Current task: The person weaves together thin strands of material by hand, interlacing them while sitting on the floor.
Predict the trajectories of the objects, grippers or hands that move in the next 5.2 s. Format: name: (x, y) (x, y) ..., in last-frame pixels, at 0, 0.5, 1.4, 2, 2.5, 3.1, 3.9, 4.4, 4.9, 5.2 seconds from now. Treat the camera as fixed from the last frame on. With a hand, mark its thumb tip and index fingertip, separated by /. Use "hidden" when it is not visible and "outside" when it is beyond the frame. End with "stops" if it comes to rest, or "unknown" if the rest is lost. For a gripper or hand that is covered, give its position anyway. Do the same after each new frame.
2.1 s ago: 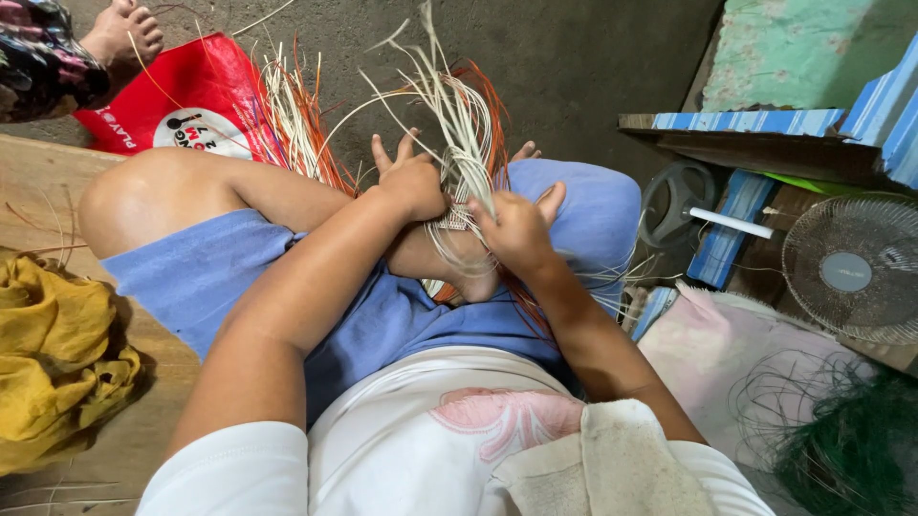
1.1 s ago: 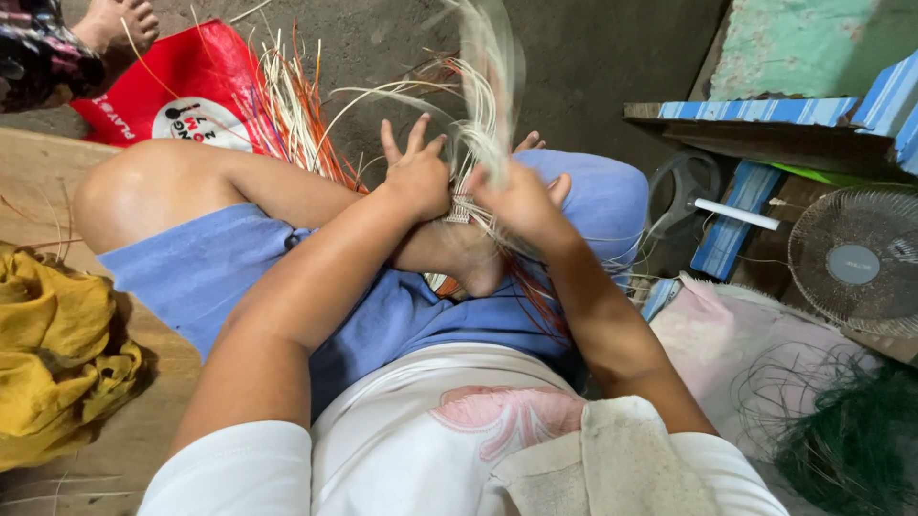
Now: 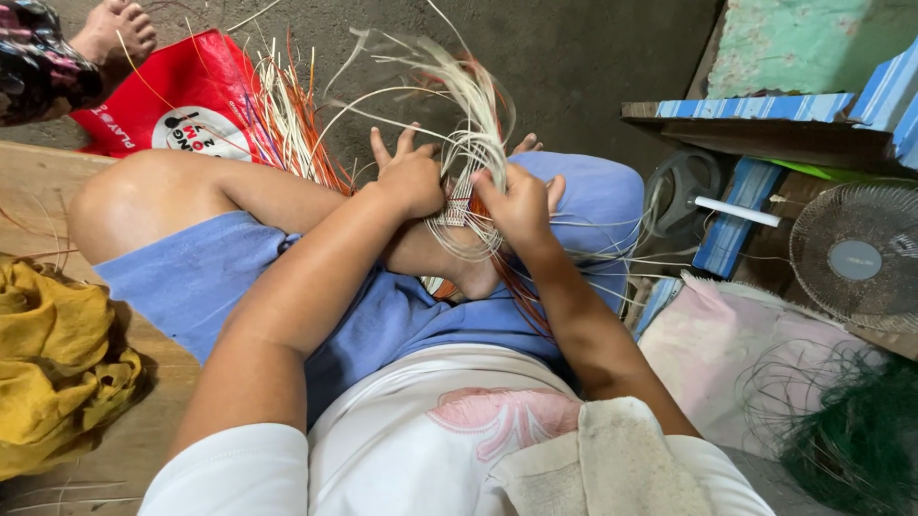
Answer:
right hand: (470, 180)/(478, 183) (460, 179)/(471, 173) (450, 189)/(462, 191) (456, 211)/(471, 201) (464, 162)/(466, 162) (453, 191)/(467, 184) (458, 211)/(471, 204) (476, 186)/(489, 182) (460, 214)/(472, 197) (459, 226)/(471, 210)

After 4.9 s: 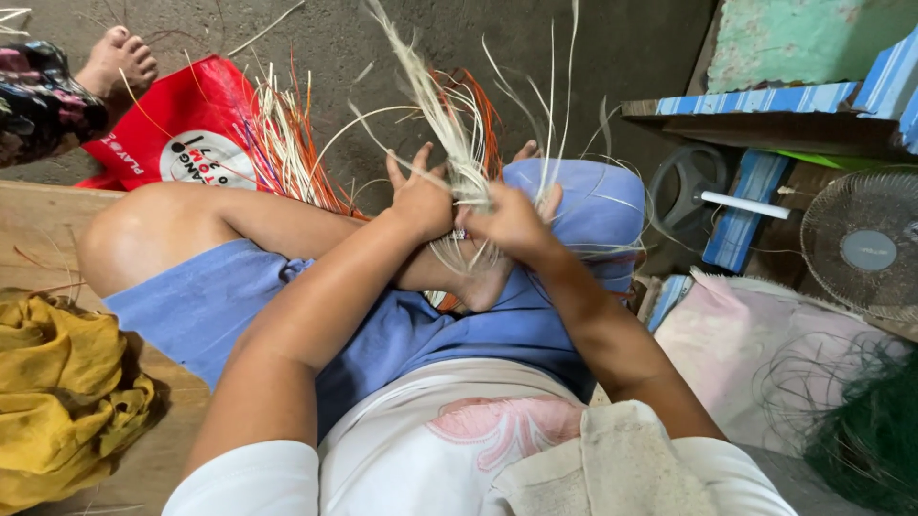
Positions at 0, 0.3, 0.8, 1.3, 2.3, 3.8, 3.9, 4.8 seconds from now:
right hand: (459, 216)/(471, 199) (460, 228)/(471, 212) (479, 137)/(482, 142) (467, 202)/(484, 196) (459, 226)/(472, 209) (462, 220)/(466, 214) (462, 221)/(469, 209) (467, 229)/(475, 214)

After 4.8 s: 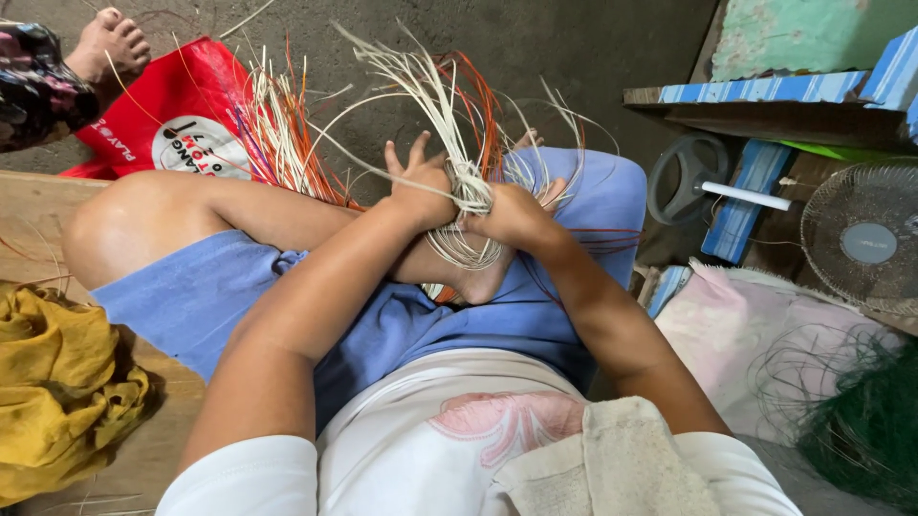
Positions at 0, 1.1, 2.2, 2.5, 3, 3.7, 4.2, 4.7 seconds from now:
woven piece with cream and orange strands: (466, 183) (465, 175) (468, 194) (465, 195) (470, 207) (469, 219) (451, 210) (444, 212)
left hand: (461, 203)/(450, 171) (457, 192)/(456, 185) (461, 167)/(470, 151) (456, 154)/(461, 134) (481, 110)/(473, 107) outside outside outside
right hand: (466, 217)/(475, 202) (476, 188)/(489, 181) (465, 245)/(453, 205) (496, 240)/(470, 218) (622, 136)/(548, 157) (610, 116)/(538, 151) (631, 184)/(627, 174) (288, 360)/(292, 366)

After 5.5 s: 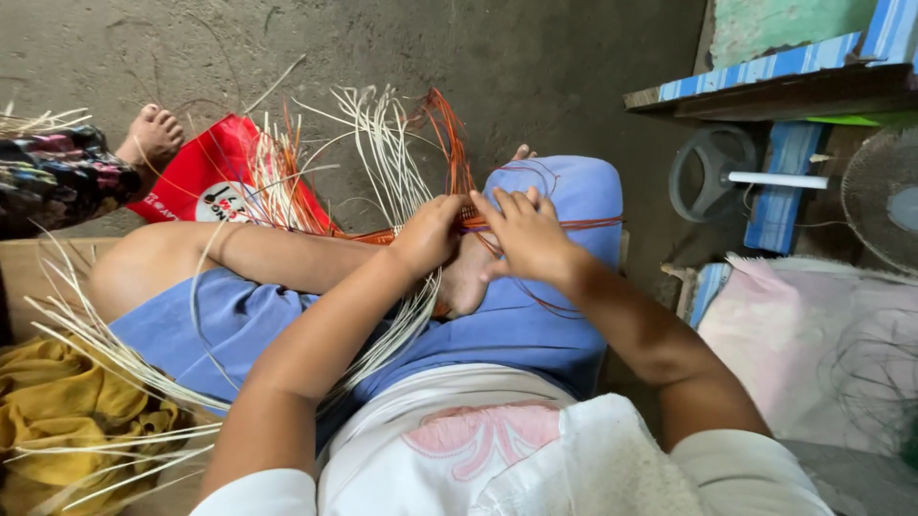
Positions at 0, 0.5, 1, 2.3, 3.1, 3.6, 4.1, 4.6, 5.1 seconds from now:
woven piece with cream and orange strands: (423, 222) (430, 233) (429, 229) (440, 216) stops
left hand: (462, 234)/(470, 204) (495, 176)/(487, 181) unknown
right hand: (494, 264)/(476, 193) (492, 127)/(489, 117) (436, 230)/(451, 197) (447, 212)/(469, 201) (451, 214)/(471, 207) (446, 172)/(468, 165) (456, 217)/(468, 204) (454, 211)/(469, 203) (454, 185)/(471, 174)

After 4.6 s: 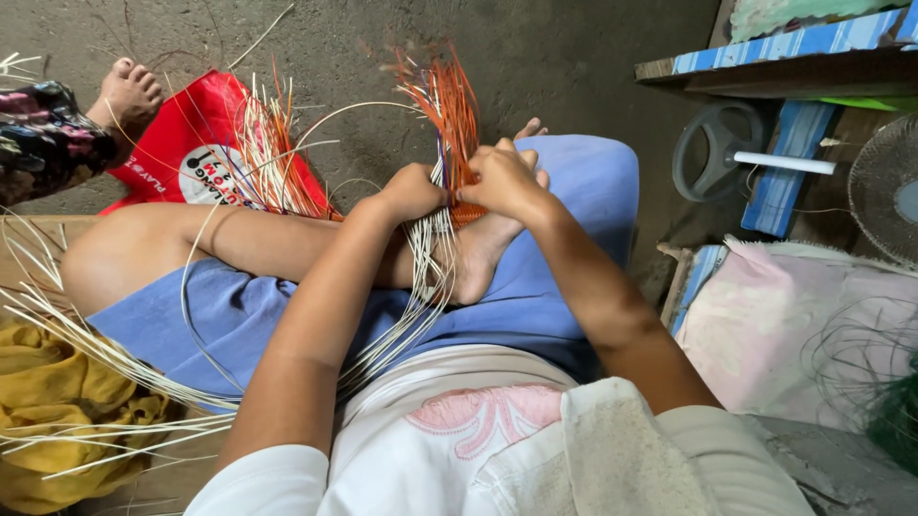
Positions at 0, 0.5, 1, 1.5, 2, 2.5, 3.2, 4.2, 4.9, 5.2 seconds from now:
right hand: (458, 196)/(475, 187) (460, 169)/(479, 157) (464, 179)/(474, 169) (470, 208)/(482, 196) (470, 190)/(487, 182) (469, 173)/(481, 167) (463, 180)/(481, 167) (468, 180)/(483, 171) (477, 210)/(481, 202) (471, 171)/(479, 165)

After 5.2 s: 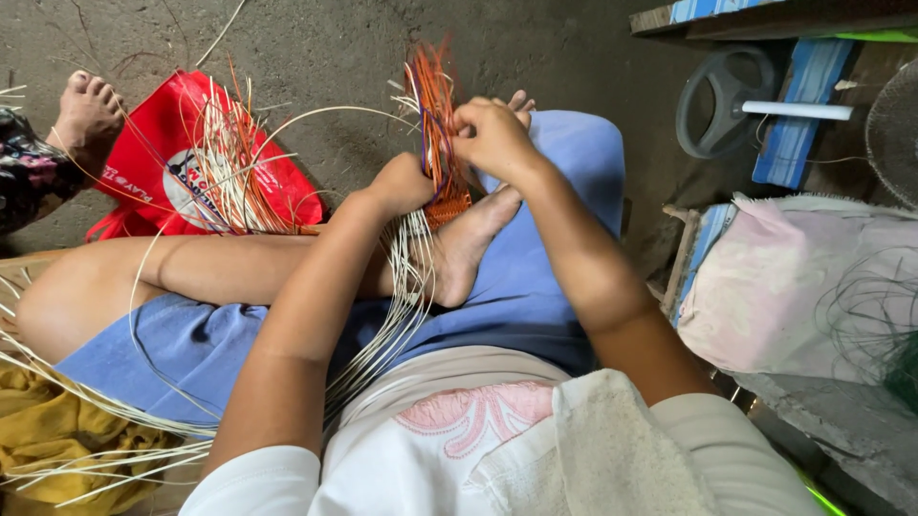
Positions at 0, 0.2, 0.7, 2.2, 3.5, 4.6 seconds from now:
woven piece with cream and orange strands: (438, 195) (436, 193) (437, 191) (438, 193) (424, 198) (423, 230)
left hand: (453, 184)/(438, 186) (448, 181)/(435, 184) (451, 187)/(439, 190) (454, 182)/(447, 183) (437, 154)/(434, 148) (224, 19)/(195, 15)
right hand: (450, 152)/(459, 144) (458, 182)/(463, 173) (459, 176)/(466, 169) (475, 175)/(468, 184) (422, 195)/(442, 118) (526, 166)/(496, 161)

